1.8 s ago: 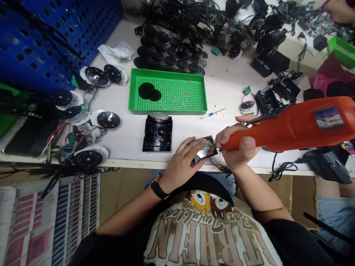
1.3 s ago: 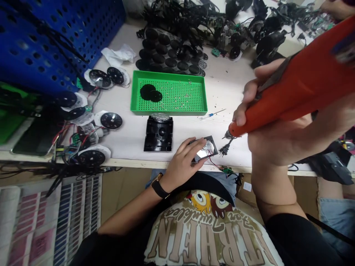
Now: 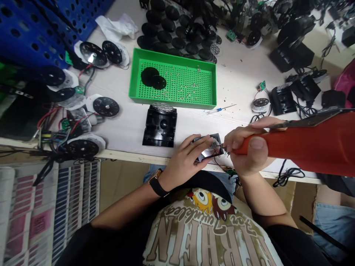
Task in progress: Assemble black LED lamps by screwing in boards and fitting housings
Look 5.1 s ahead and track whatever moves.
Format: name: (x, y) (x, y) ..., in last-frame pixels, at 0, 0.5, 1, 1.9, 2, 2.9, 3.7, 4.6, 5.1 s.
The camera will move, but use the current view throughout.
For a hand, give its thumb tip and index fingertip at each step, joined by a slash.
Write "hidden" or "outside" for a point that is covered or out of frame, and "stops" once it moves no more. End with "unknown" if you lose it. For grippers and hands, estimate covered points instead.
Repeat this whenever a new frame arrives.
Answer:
orange electric screwdriver: (305, 143) (344, 134) (326, 129) (292, 152) (293, 152) (302, 144) hidden hidden (329, 120)
black rectangular assembly jig: (211, 145) (213, 145) (212, 145) (202, 152) (202, 152) (202, 153) (213, 147) (212, 149) (216, 146)
left hand: (209, 157)/(216, 139) (210, 157)/(216, 139) (209, 157)/(216, 140) (209, 159)/(210, 135) (209, 158)/(210, 134) (211, 159)/(208, 137) (210, 158)/(213, 138) (221, 172)/(221, 164) (211, 159)/(218, 154)
right hand: (251, 138)/(255, 128) (259, 131)/(253, 123) (241, 131)/(236, 122) (229, 149)/(232, 134) (219, 153)/(217, 136) (212, 145)/(214, 127) unknown

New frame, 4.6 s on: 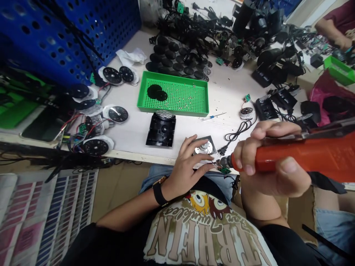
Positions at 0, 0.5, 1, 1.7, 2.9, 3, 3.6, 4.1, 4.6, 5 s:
orange electric screwdriver: (305, 157) (273, 114) (286, 129) (282, 133) (280, 127) (276, 124) (291, 121) (282, 125) (249, 117) (280, 116)
left hand: (212, 165)/(212, 159) (205, 157)/(211, 152) (204, 157)/(211, 152) (205, 156)/(210, 152) (204, 157)/(211, 150) (204, 156)/(212, 150) (203, 156)/(209, 152) (204, 156)/(211, 151) (203, 156)/(209, 152) (194, 155)/(197, 155)
right hand: (279, 162)/(274, 132) (221, 130)/(238, 111) (234, 130)/(235, 128) (230, 133)/(227, 134) (220, 130)/(217, 132) (216, 131)/(217, 130) (233, 128)/(238, 120) (228, 129)/(229, 122) (213, 127)/(216, 121) (225, 127)/(231, 118)

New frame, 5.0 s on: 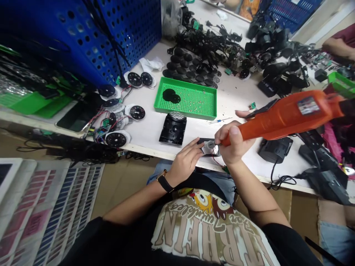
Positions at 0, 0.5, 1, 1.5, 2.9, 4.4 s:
orange electric screwdriver: (283, 118) (270, 123) (227, 118) (290, 143) (309, 120) hidden
white LED board with motor and wires: (209, 148) (208, 148) (208, 147) (208, 147) (213, 148) (202, 153)
black rectangular assembly jig: (207, 146) (205, 145) (205, 145) (205, 145) (214, 151) (215, 153)
left hand: (202, 153)/(205, 154) (203, 153)/(206, 151) (201, 154)/(206, 153) (203, 155)/(207, 156) (214, 152)/(216, 142) (203, 154)/(206, 140)
right hand: (235, 126)/(240, 120) (221, 129)/(223, 125) (194, 133)/(202, 132) (231, 146)/(231, 148) (252, 123)/(256, 118) unknown

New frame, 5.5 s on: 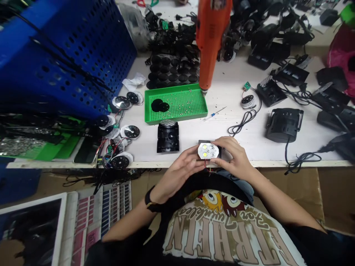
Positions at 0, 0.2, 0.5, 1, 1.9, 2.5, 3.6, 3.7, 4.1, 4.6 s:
orange electric screwdriver: (211, 33) (211, 33) (211, 33) (256, 72) (204, 68) (252, 36) (303, 139) (304, 139) (300, 143) (281, 145)
black round lens disc: (164, 107) (164, 107) (163, 106) (164, 106) (152, 148) (189, 150) (211, 150) stops
left hand: (197, 160)/(199, 147) (180, 141)/(182, 137) (166, 108)/(163, 102) (166, 109)/(162, 100) (151, 143)/(154, 137) (198, 156)/(193, 138) (219, 158)/(215, 141) stops
right hand: (210, 161)/(210, 144) (212, 159)/(212, 141) (234, 125)/(267, 92) (226, 102)/(234, 85) (177, 71)/(185, 74) (208, 52)/(210, 45) (255, 135)/(266, 115) (255, 136)/(266, 114) (245, 140)/(250, 127) (232, 143)/(236, 121)

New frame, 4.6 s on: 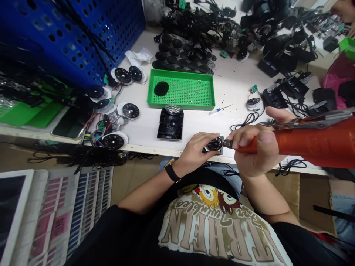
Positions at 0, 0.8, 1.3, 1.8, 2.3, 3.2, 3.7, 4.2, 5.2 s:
orange electric screwdriver: (308, 140) (295, 143) (296, 145) (303, 148) (314, 140) (288, 58) (248, 32) stops
white LED board with motor and wires: (214, 146) (215, 146) (215, 146) (215, 146) (214, 146) (213, 147) (226, 149) (225, 153) (212, 146)
black round lens disc: (215, 144) (215, 144) (216, 143) (215, 144) (215, 144) (214, 147) (226, 144) (227, 148) (214, 147)
left hand: (220, 152)/(221, 137) (221, 151)/(222, 139) (221, 151)/(223, 137) (221, 151)/(222, 138) (221, 151)/(221, 139) (214, 152)/(220, 131) (233, 157)/(229, 137) (236, 165)/(227, 133) (224, 166)/(210, 132)
right hand: (263, 131)/(265, 112) (245, 134)/(240, 146) (245, 134)/(246, 132) (240, 133)/(237, 141) (244, 132)/(243, 130) (254, 114)/(287, 89) (238, 151)/(237, 141) (237, 154)/(235, 145) (221, 148)/(218, 154)

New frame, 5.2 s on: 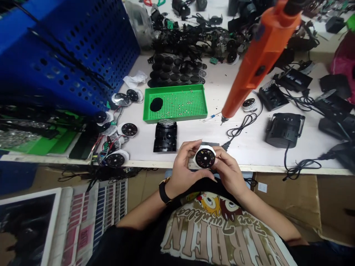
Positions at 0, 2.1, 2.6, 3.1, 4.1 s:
white LED board with motor and wires: (205, 156) hidden hidden (309, 106) (205, 147)
black lamp housing half: (165, 137) (160, 134) (164, 137) (187, 147) (206, 150)
left hand: (216, 177)/(200, 142) (161, 136)/(160, 133) (162, 139)/(173, 129) (178, 134)/(190, 134) (193, 134)/(210, 136)

